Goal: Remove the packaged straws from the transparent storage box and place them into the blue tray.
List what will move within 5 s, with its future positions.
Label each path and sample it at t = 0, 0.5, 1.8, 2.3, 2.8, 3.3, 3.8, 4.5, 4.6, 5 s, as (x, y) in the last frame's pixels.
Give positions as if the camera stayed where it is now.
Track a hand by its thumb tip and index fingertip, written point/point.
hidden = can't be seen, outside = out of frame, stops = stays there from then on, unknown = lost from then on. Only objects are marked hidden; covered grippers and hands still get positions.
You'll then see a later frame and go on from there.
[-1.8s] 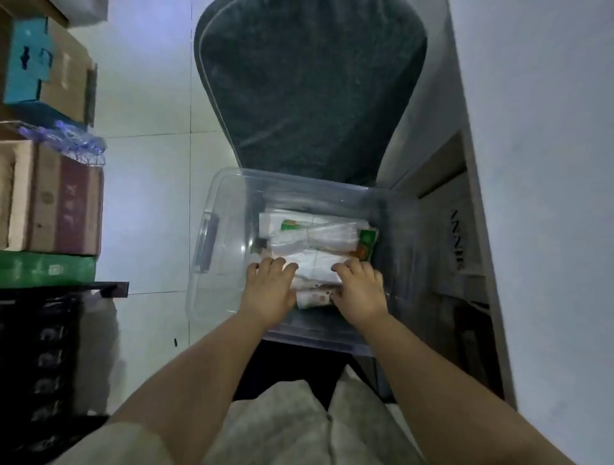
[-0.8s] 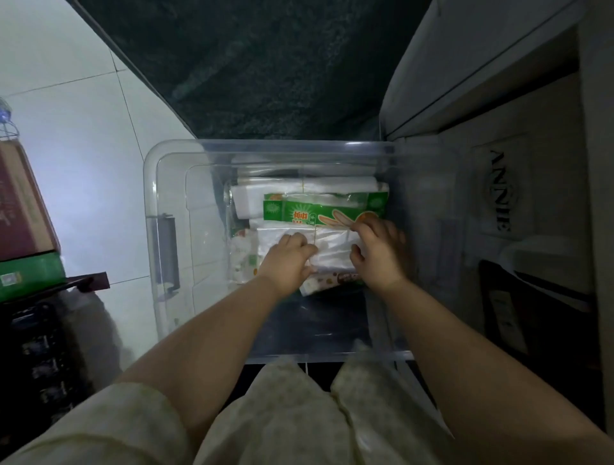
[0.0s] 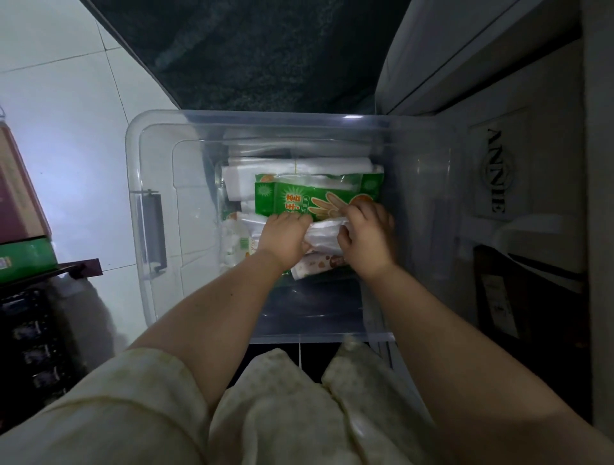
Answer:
bundle of folded translucent plastic bags: (299, 233) (264, 223) hidden hidden outside hidden hidden outside outside outside
left hand: (308, 243)/(306, 225) (270, 217)/(275, 191) outside outside outside outside outside outside outside outside
right hand: (345, 233)/(345, 215) (357, 264)/(366, 243) outside outside outside outside outside outside outside outside

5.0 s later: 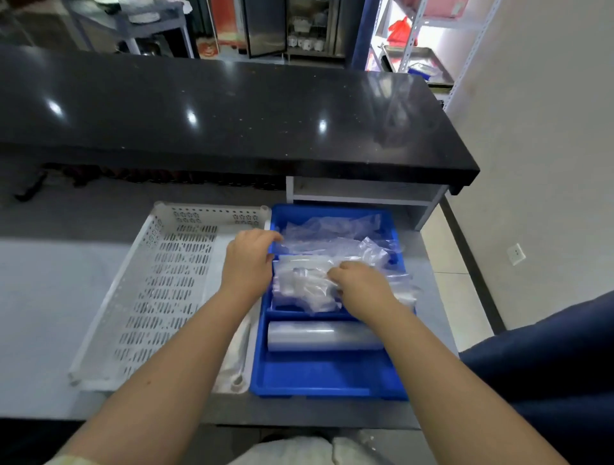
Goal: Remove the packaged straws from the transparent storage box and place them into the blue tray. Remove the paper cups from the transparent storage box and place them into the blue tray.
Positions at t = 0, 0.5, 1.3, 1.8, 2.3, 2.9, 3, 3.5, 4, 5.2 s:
crumpled clear plastic bags: (336, 285) (335, 295) (339, 300) stops
left hand: (266, 256)/(276, 240) (313, 297)/(308, 296) (200, 284)/(190, 267) outside outside outside outside outside outside outside
right hand: (341, 289)/(336, 283) (348, 300)/(345, 276) (231, 278)/(219, 263) outside outside outside outside outside outside outside

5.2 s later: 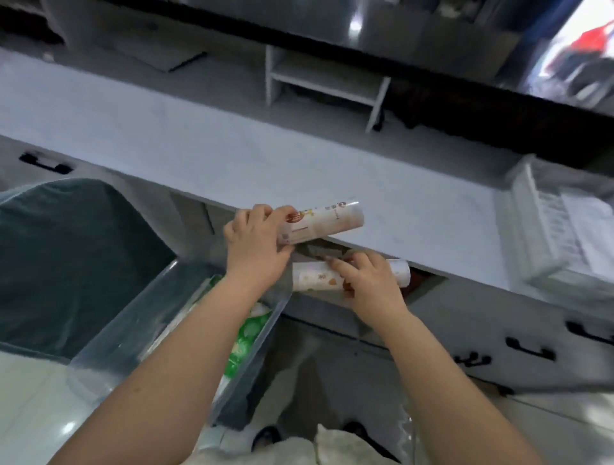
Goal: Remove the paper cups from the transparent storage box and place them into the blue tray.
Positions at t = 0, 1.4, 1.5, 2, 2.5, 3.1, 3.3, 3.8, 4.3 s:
white roll with printed label: (312, 223) outside outside outside outside outside outside outside outside
white roll with printed label: (349, 275) outside outside outside outside stops
left hand: (287, 243)/(292, 212) outside outside outside outside outside outside outside outside
right hand: (345, 296)/(333, 260) outside outside outside outside outside outside outside outside

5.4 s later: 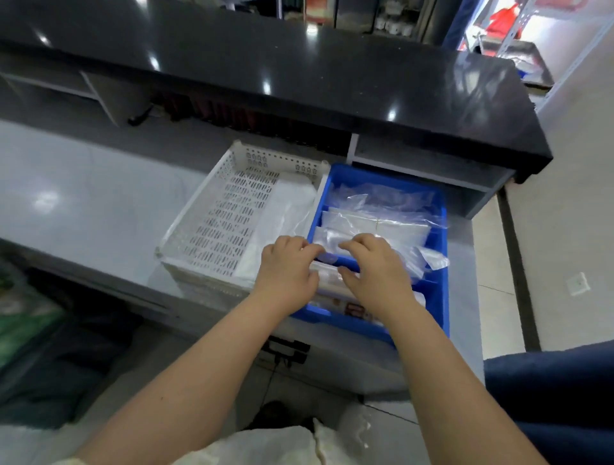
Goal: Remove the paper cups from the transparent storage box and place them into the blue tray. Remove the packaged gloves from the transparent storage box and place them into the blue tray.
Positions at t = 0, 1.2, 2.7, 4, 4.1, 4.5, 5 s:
green packs of disposable gloves: hidden outside outside (27, 197) (83, 190) (240, 157) (343, 146)
left hand: (313, 269)/(322, 248) outside outside outside (30, 169)/(46, 147) (217, 134)/(225, 116) (335, 127)/(342, 113)
right hand: (343, 268)/(343, 246) outside outside (47, 270)/(55, 242) (102, 269)/(109, 240) (273, 238)/(280, 212) (369, 233)/(374, 215)

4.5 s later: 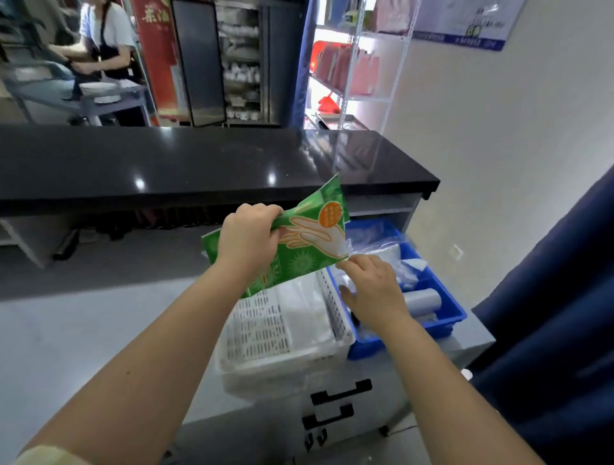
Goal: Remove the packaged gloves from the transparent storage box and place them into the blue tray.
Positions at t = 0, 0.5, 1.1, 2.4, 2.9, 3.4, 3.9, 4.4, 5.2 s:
green packs of disposable gloves: (285, 240) (331, 213) (331, 210) (320, 216) (363, 232) (353, 246) (358, 239) (346, 245) (346, 245)
loose clear plastic gloves: (369, 240) (369, 240) (358, 244) (368, 252) (414, 244) (405, 244) (378, 246) (379, 256) (399, 242)
left hand: (280, 226)/(279, 211) (334, 197)/(333, 187) (343, 193)/(343, 184) (337, 197)/(334, 187) (380, 213)/(376, 205) (366, 231)/(366, 219) (358, 231)/(356, 225) (368, 266)/(358, 270) (301, 260)/(293, 248)
right hand: (344, 291)/(340, 268) (377, 263)/(372, 249) (362, 247)/(352, 239) (371, 254)/(359, 250) (412, 251)/(402, 245) (404, 253)/(395, 248) (373, 257)/(359, 248) (387, 261)/(382, 265) (321, 254)/(308, 244)

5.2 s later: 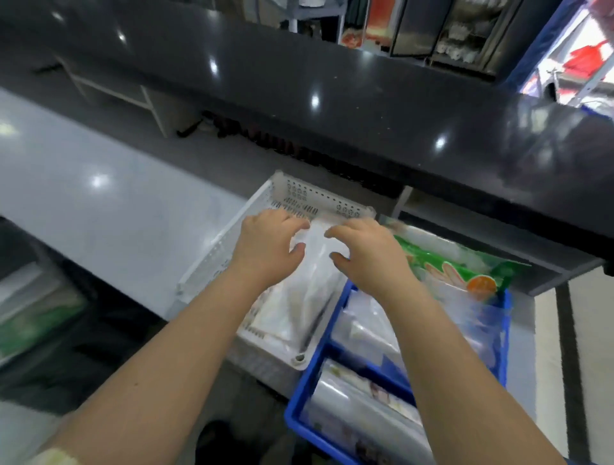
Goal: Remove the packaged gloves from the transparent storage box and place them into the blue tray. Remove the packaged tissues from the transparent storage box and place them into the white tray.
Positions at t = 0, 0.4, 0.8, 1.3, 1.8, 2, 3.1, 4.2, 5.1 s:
bundle of folded white bags: hidden outside outside outside outside outside (7, 311) outside (230, 223)
left hand: (302, 243)/(306, 224) (15, 267)/(21, 243) outside outside outside outside (3, 316)/(5, 306) outside (196, 209)/(211, 206)
right hand: (332, 251)/(326, 229) (56, 261)/(43, 239) outside outside outside (4, 287)/outside (12, 290)/(8, 288) outside (207, 225)/(232, 214)

